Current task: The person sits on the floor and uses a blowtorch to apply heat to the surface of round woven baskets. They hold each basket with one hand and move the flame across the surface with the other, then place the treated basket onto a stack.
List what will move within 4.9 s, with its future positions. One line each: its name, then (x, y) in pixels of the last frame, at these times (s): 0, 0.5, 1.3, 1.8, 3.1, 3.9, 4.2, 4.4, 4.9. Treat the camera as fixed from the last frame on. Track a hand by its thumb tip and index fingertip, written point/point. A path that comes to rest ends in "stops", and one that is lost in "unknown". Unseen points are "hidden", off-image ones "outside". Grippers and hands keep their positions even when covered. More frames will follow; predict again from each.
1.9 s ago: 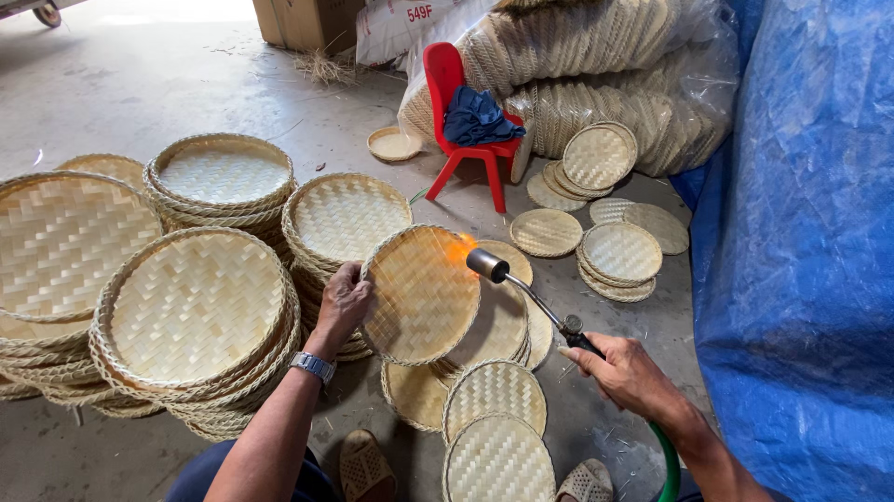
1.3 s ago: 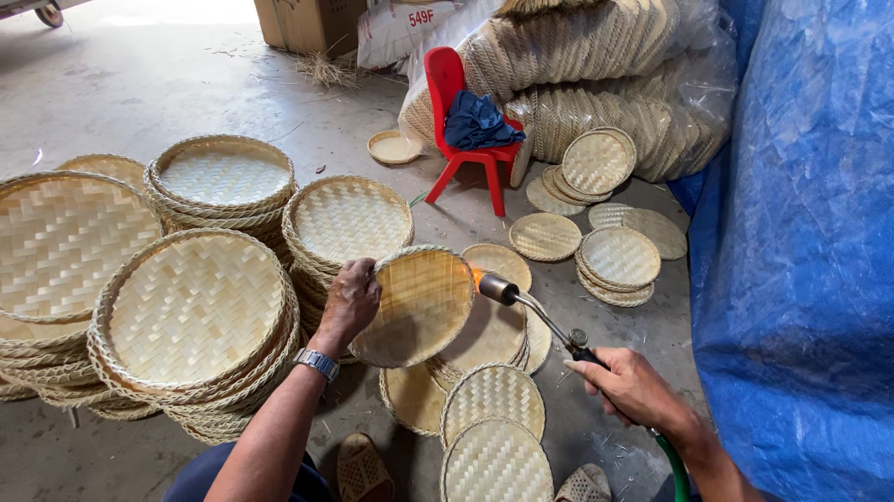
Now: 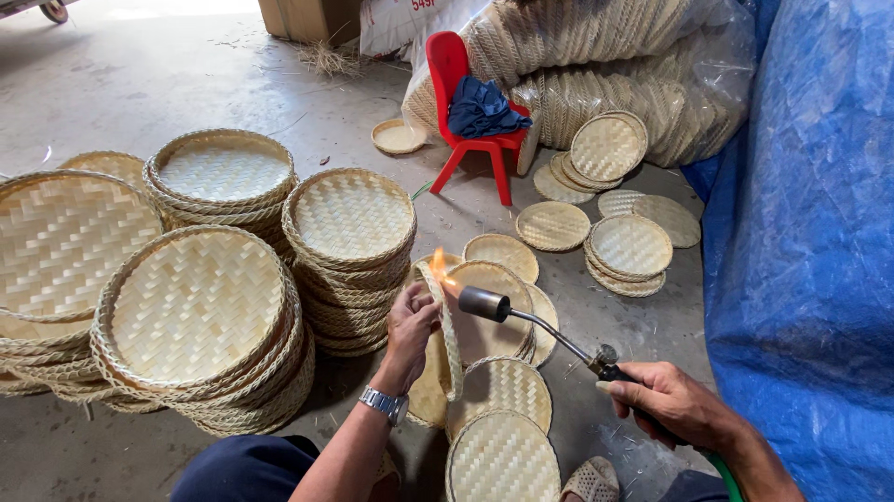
gas blowtorch with green hose: (570, 344) (572, 325) (587, 313) (536, 335) (570, 336) (577, 297) (527, 320) (535, 340) (608, 314)
round woven bamboo basket: (440, 329) (450, 338) (435, 300) (439, 299) (402, 267) (423, 277) (432, 285) (425, 273) (412, 249)
left hand: (437, 302)/(429, 284) (420, 310)/(429, 309) (361, 293)/(372, 284) (367, 296)/(377, 285) (329, 290)/(338, 274) (341, 280)/(354, 267) (386, 278)/(395, 267) (366, 278)/(374, 263) (340, 287)/(350, 269)
right hand: (610, 383)/(625, 412) (602, 363)/(619, 390) (615, 353)/(632, 383) (578, 371)/(583, 384) (617, 375)/(635, 401) (614, 339)/(624, 363) (569, 354)/(581, 373) (578, 374)/(594, 389) (653, 366)/(669, 384)

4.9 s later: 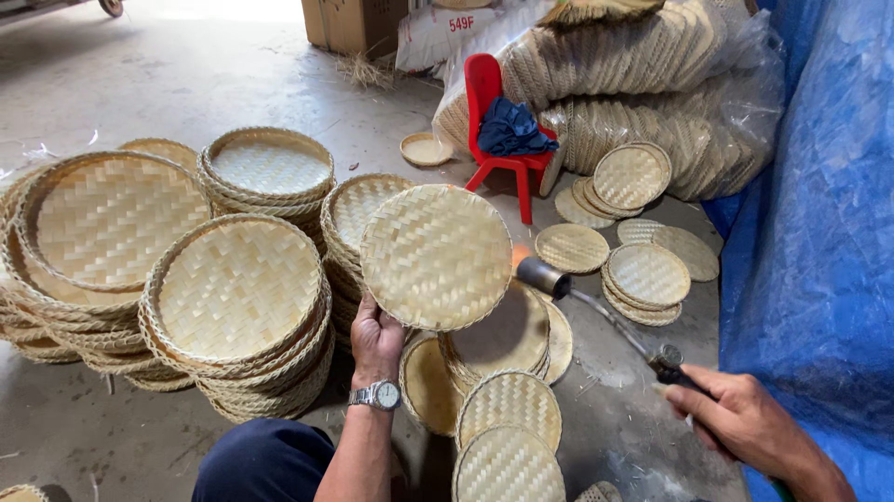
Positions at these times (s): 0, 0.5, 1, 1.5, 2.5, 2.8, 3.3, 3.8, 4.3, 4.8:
gas blowtorch with green hose: (627, 336) (580, 349) (619, 293) (614, 302) (634, 327) (639, 344) (618, 357) (626, 368) (610, 395) (603, 372)
round woven bamboo basket: (436, 257) (451, 258) (305, 165) (218, 174) stops
round woven bamboo basket: (508, 471) (508, 471) (508, 471) (508, 471) (518, 458) (518, 434) (510, 303) (504, 280) (496, 264) (493, 264)
left hand: (364, 286)/(375, 270) (389, 266)/(399, 255) (318, 208)/(328, 203) (488, 393)/(468, 375) (467, 449)/(455, 440) (459, 424)/(461, 416) (421, 310)/(422, 302) (415, 300)/(417, 293) (410, 298)/(415, 290) (414, 304)/(418, 297)
right hand: (669, 392)/(685, 412) (626, 401)/(640, 413) (628, 339)/(633, 337) (626, 343)/(629, 338) (649, 388)/(650, 399) (661, 405)/(661, 422) (643, 410)/(649, 430) (651, 419)/(664, 446) (639, 451)/(652, 481) (629, 422)/(625, 431)

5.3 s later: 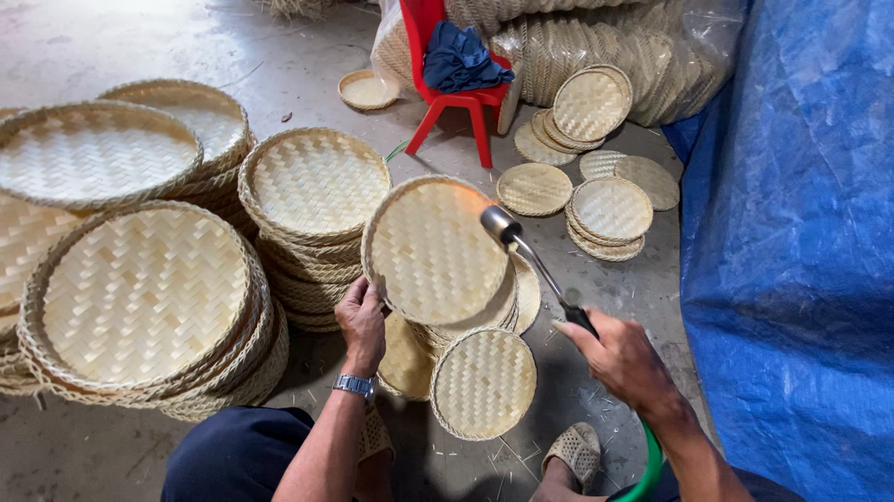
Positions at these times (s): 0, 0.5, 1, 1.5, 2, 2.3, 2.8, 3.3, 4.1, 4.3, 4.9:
gas blowtorch with green hose: (550, 282) (533, 332) (529, 284) (587, 228) (577, 253) (525, 303) (547, 300) (548, 298) (558, 338) (541, 365) (541, 354)
round woven bamboo basket: (436, 251) (425, 233) (434, 240) (490, 277) (473, 323) (450, 304) (442, 291) (445, 284) (420, 253) (413, 248) (436, 290)
left hand: (375, 279)/(379, 271) (374, 277)/(375, 266) (380, 283)/(385, 279) (439, 316)/(413, 298) (402, 290)/(406, 275) (394, 289)/(395, 271) (383, 287)/(384, 274) (379, 285)/(384, 275) (353, 276)/(363, 267) (352, 276)/(360, 266) (390, 289)/(378, 266)
right hand: (567, 327)/(564, 319) (565, 379)/(559, 381) (542, 338)/(548, 342) (553, 291)/(572, 297) (584, 309)/(588, 324) (551, 355)/(565, 354) (572, 346)/(581, 345) (573, 347)/(580, 354) (588, 381)/(601, 401) (579, 403)/(587, 421) (579, 384)/(590, 404)

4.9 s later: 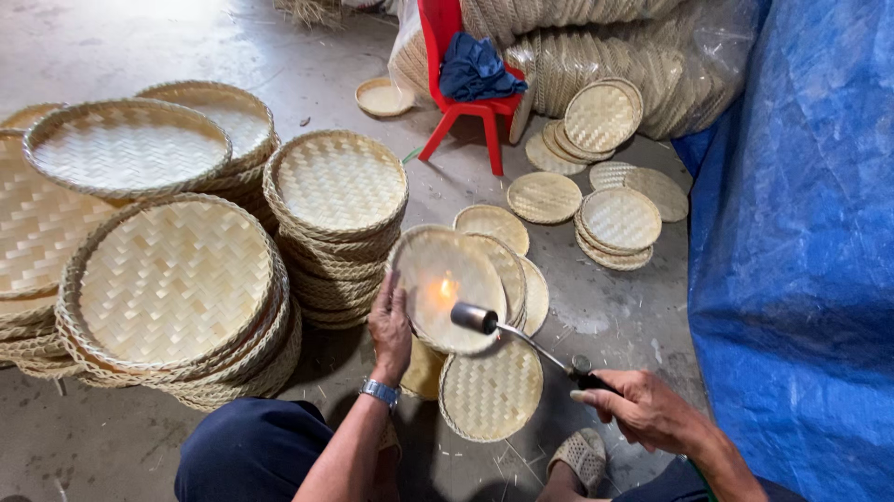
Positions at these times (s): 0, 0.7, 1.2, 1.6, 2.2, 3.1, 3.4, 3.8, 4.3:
gas blowtorch with green hose: (549, 356) (598, 308) (562, 313) (576, 299) (568, 262) (565, 292) (595, 230) (550, 322) (596, 256)
round woven bamboo basket: (447, 290) (499, 331) (462, 290) (459, 281) (460, 252) (429, 200) (432, 209) (406, 185) (440, 236)
left hand: (402, 288)/(390, 265) (462, 342)/(463, 331) (414, 282)/(427, 281) (423, 278)/(430, 279) (407, 240)/(419, 241) (361, 218)/(375, 214) (347, 214)/(359, 210) (326, 217)/(339, 200) (362, 225)/(379, 218)
right hand: (586, 386)/(597, 407) (619, 353)/(629, 380) (585, 366)/(587, 381) (596, 350)/(606, 366) (592, 309)/(592, 298) (604, 337)/(604, 332) (630, 281)/(646, 307) (594, 369)/(610, 389) (620, 308)/(629, 333)

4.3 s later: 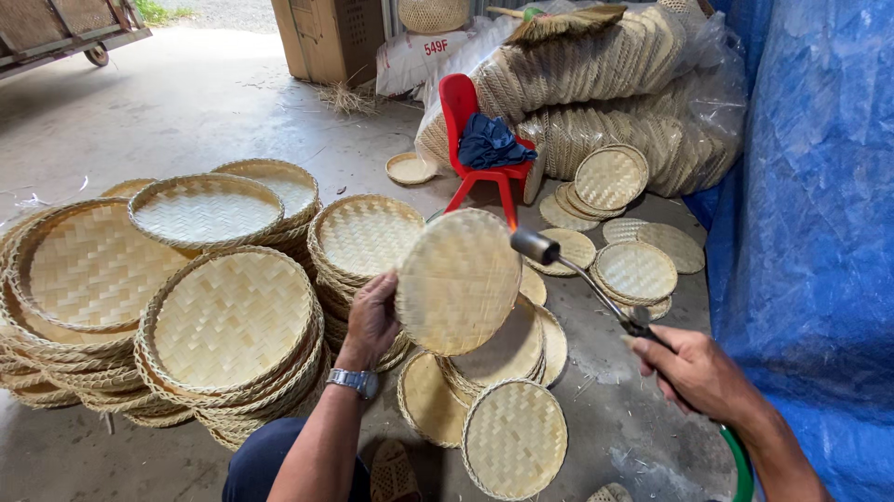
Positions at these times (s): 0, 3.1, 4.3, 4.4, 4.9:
gas blowtorch with green hose: (603, 297) (613, 290) (638, 350) (632, 359) (606, 334)
round woven bamboo basket: (458, 282) (218, 201) stops
round woven bamboo basket: (514, 439) (514, 439) (523, 380) (520, 346) (506, 297)
left hand: (388, 272)/(404, 266) (273, 224)/(261, 218) (484, 392)/(481, 407) (475, 367)/(471, 381) (452, 306)/(444, 312)
right hand: (630, 345)/(643, 372) (619, 324)/(624, 331) (651, 399)/(663, 422) (646, 409)/(653, 426) (631, 385)/(635, 407)

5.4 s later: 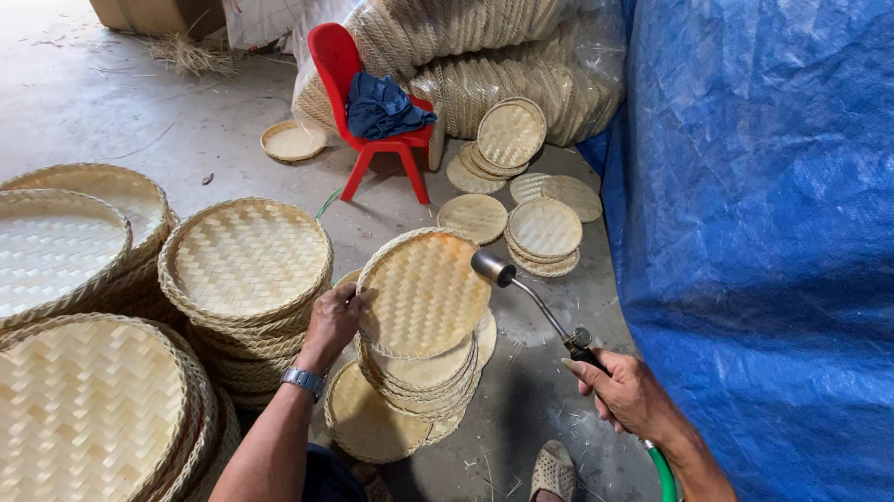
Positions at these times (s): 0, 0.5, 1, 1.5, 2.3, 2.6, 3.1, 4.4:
gas blowtorch with green hose: (550, 317) (560, 332) (497, 350) (527, 285) (515, 288) (513, 333) (510, 367) (533, 336)
round woven bamboo basket: (423, 294) (424, 267) (415, 263) (418, 270) (460, 386) (445, 332) (382, 261) (397, 289)
left hand: (369, 293)/(366, 296) (370, 285)/(378, 291) (363, 295)/(374, 295) (367, 306)/(373, 318) (396, 332)/(398, 321) (383, 316)/(381, 337) (330, 297)/(326, 287) (333, 307)/(331, 287)
right hand: (575, 367)/(586, 393) (574, 378)/(583, 405) (531, 396)/(539, 413) (537, 341)/(546, 358) (526, 348)/(539, 346) (542, 378)/(545, 388) (540, 422)/(538, 419) (554, 386)/(562, 408)

